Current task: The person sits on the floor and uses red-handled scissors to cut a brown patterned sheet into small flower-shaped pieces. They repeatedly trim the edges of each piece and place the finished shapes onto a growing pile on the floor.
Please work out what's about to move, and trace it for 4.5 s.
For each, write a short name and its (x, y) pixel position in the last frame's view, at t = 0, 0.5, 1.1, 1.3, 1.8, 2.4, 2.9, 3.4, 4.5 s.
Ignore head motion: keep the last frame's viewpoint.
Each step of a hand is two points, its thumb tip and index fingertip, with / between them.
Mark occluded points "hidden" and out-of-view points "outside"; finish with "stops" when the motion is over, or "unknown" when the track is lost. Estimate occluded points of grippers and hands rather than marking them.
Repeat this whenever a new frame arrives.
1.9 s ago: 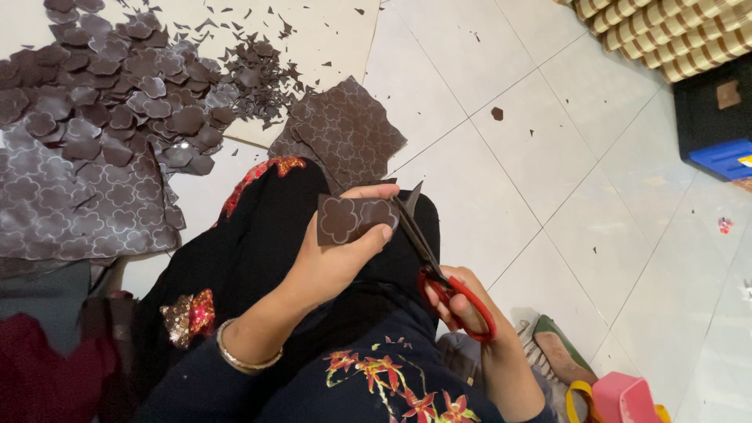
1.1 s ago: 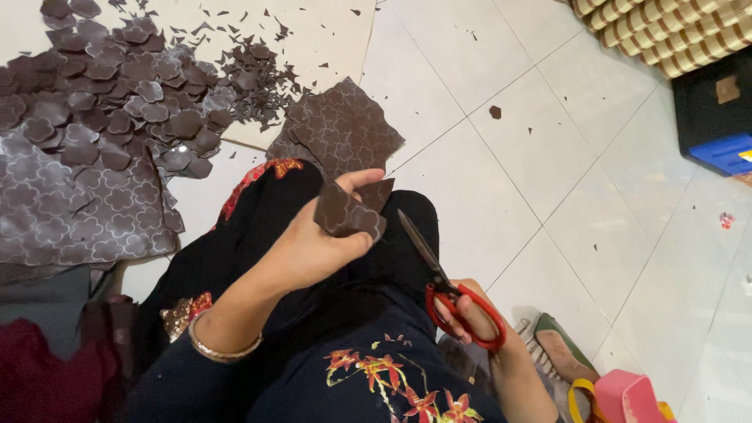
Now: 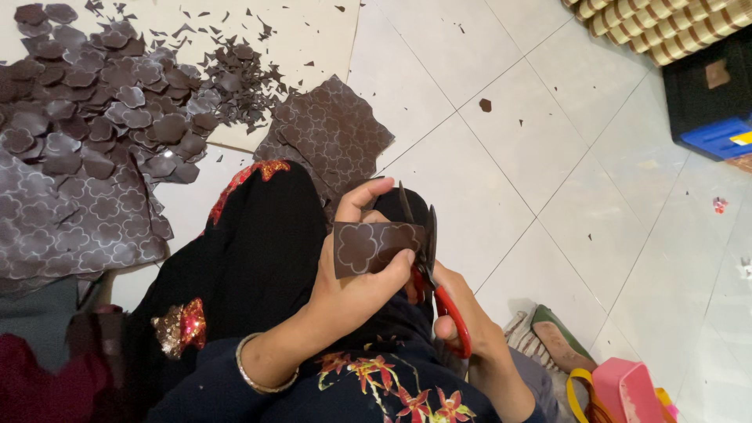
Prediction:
red-handled scissors: (429, 275) (427, 278) (425, 282) (426, 283) (427, 282) (428, 279) (469, 246) (500, 252) (423, 285)
small brown flower-patterned piece: (376, 247) (371, 248) (369, 245) (367, 240) (365, 239) (362, 238) (390, 240) (439, 243) (404, 227)
left hand: (408, 254)/(388, 185) (409, 254)/(380, 176) (410, 256)/(389, 176) (408, 254)/(388, 174) (407, 252)/(384, 178) (406, 253)/(385, 177) (413, 273)/(409, 196) (409, 250)/(412, 220) (405, 243)/(395, 198)
right hand: (451, 327)/(405, 278) (456, 329)/(403, 288) (467, 327)/(405, 293) (468, 326)/(402, 295) (471, 327)/(399, 290) (474, 324)/(425, 307) (431, 280)/(437, 252) (443, 260)/(458, 254) (433, 323)/(400, 286)

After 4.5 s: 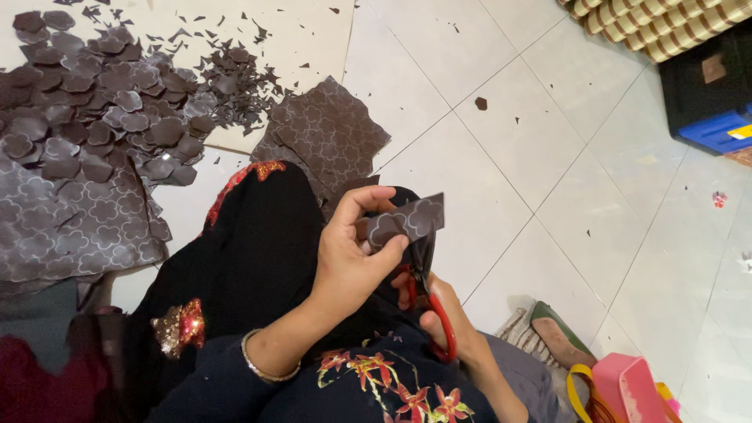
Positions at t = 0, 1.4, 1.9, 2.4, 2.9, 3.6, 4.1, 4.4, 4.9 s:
red-handled scissors: (423, 282) (421, 278) (423, 277) (420, 278) (420, 277) (425, 278) (430, 283) (438, 277) (430, 276)
small brown flower-patterned piece: (402, 223) (399, 227) (398, 226) (393, 227) (391, 228) (382, 235) (381, 235) (397, 230) (400, 232)
left hand: (403, 240)/(392, 195) (404, 246)/(388, 191) (400, 231)/(383, 184) (393, 230)/(374, 181) (395, 230)/(376, 185) (394, 235)/(373, 178) (396, 236)/(383, 187) (406, 240)/(394, 193) (410, 244)/(393, 192)
right hand: (433, 319)/(400, 283) (451, 309)/(414, 306) (450, 306)/(417, 303) (448, 308)/(417, 306) (445, 309)/(420, 309) (450, 303)/(425, 308) (454, 301)/(438, 317) (456, 314)/(412, 280) (448, 311)/(403, 276)

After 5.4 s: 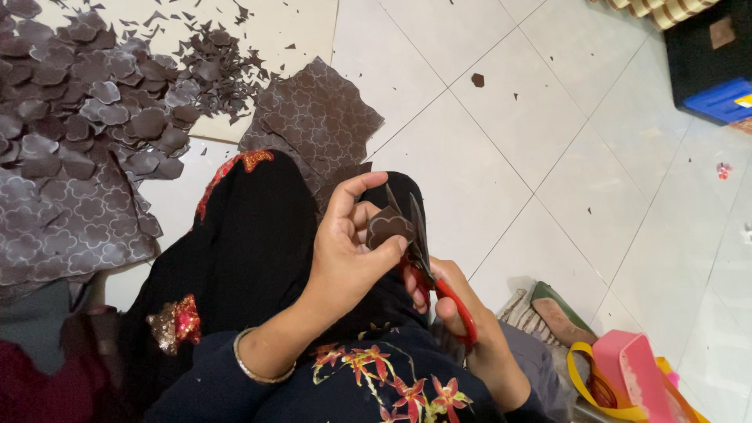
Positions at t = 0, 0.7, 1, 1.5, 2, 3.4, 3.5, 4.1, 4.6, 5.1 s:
red-handled scissors: (425, 268) (426, 269) (428, 270) (428, 269) (426, 267) (426, 260) (426, 261) (426, 262) (443, 237) (452, 220)
small brown flower-patterned piece: (389, 227) (389, 226) (389, 226) (388, 224) (386, 223) (384, 216) (383, 217) (379, 217) (389, 214) (406, 224)
left hand: (399, 238)/(383, 179) (405, 236)/(383, 173) (407, 239)/(385, 171) (406, 236)/(384, 172) (403, 239)/(384, 171) (400, 225)/(387, 171) (400, 227)/(386, 173) (398, 226)/(384, 173) (395, 211)/(388, 199) (404, 228)/(401, 229)
right hand: (456, 304)/(412, 288) (460, 303)/(404, 265) (464, 300)/(408, 265) (467, 308)/(408, 267) (464, 307)/(401, 271) (449, 298)/(400, 261) (449, 301)/(403, 271) (457, 300)/(425, 286) (417, 267)/(411, 241) (420, 235)/(419, 232)

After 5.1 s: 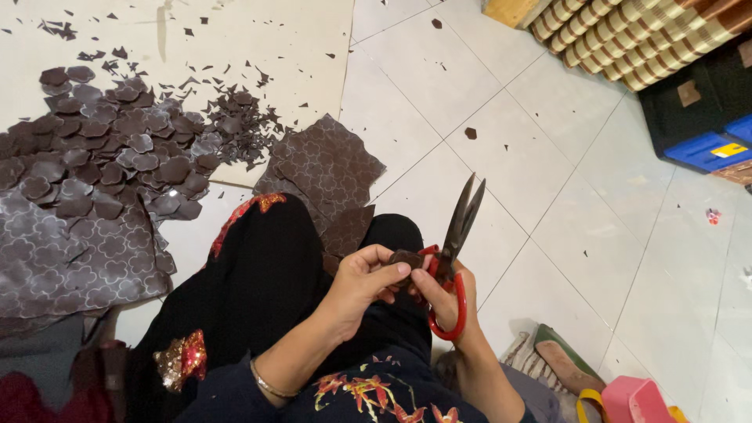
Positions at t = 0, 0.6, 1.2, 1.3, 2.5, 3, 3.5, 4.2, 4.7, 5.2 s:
red-handled scissors: (448, 258) (452, 252) (419, 266) (412, 273) (414, 277) (418, 275) (394, 276) (392, 280) (395, 282) (399, 284)
small brown flower-patterned piece: (405, 262) (404, 253) (375, 247) (368, 245) (367, 241) (345, 212) (346, 221) (362, 236) (365, 238) (368, 241)
left hand: (404, 265)/(401, 266) (398, 264)/(402, 256) (382, 250)/(386, 241) (382, 246)/(383, 241) (366, 235)/(375, 243) (340, 216)/(340, 209) (348, 224)/(345, 217) (372, 243)/(361, 223) (377, 244)/(367, 224) (380, 246)/(373, 226)
right hand: (418, 273)/(418, 271) (418, 268)/(415, 266) (413, 286)/(396, 271) (409, 297)/(388, 279) (428, 310)/(400, 297) (419, 296)/(402, 291) (397, 306)/(377, 285) (403, 309)/(370, 288) (416, 309)/(373, 286) (419, 315)/(388, 306)

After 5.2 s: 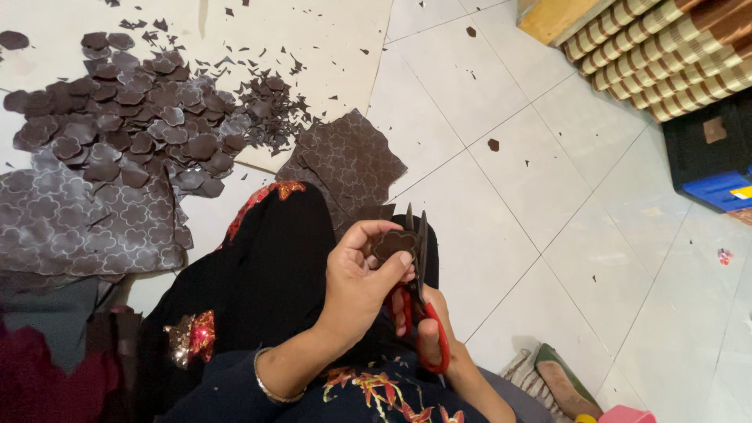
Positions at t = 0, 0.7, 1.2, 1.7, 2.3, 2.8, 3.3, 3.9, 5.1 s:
red-handled scissors: (417, 291) (409, 290) (411, 292) (417, 292) (423, 289) (422, 301) stops
small brown flower-patterned piece: (394, 246) (385, 243) (385, 245) (391, 245) (387, 246) (389, 261) (387, 265) (390, 268) (391, 272)
left hand: (406, 252)/(400, 231) (397, 251)/(393, 240) (400, 247)/(397, 248) (405, 250)/(402, 249) (395, 257)/(395, 253) (399, 266)/(392, 275) (400, 269)/(386, 279) (402, 273)/(392, 281) (406, 276)/(398, 283)
right hand: (438, 326)/(401, 311) (427, 324)/(398, 317) (427, 321)/(396, 311) (436, 320)/(398, 302) (439, 319)/(408, 305) (448, 334)/(411, 321) (448, 339)/(416, 332) (453, 342)/(408, 333) (451, 339)/(417, 336)

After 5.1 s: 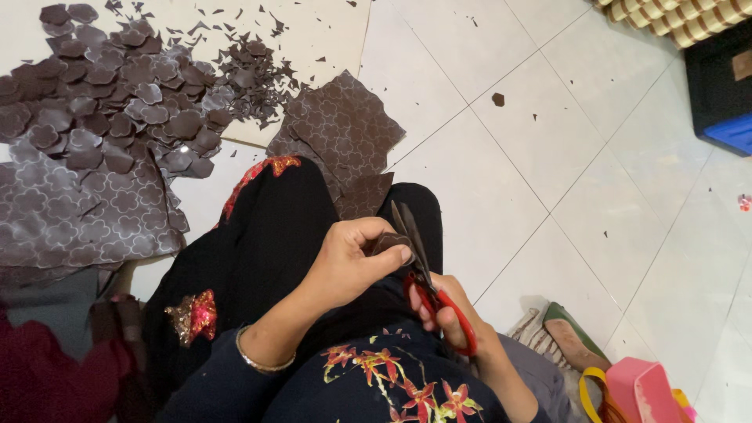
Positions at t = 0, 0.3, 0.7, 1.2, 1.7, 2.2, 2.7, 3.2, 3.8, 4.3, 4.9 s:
red-handled scissors: (424, 278) (430, 264) (416, 250) (419, 250) (420, 249) (420, 251) (419, 249) (437, 250) (422, 264) (423, 272) (423, 276)
small brown flower-patterned piece: (390, 246) (380, 223) (348, 189) (345, 185) (343, 186) (354, 188) (356, 185) (350, 182) (393, 217) (398, 224) (399, 231)
left hand: (406, 250)/(398, 257) (388, 228)/(394, 226) (331, 170)/(363, 167) (336, 171)/(362, 164) (350, 186)/(359, 162) (353, 175)/(360, 170) (351, 175)/(358, 168) (360, 180)/(358, 167) (403, 226)/(398, 209) (409, 235)/(402, 206) (412, 242)/(403, 214)
right hand: (456, 314)/(423, 308) (415, 278)/(417, 272) (401, 260)/(430, 246) (401, 256)/(432, 243) (401, 257)/(431, 244) (402, 258)/(433, 244) (402, 256)/(432, 242) (417, 250)/(435, 238) (421, 294)/(399, 267) (431, 300)/(398, 277) (435, 308)/(405, 291)

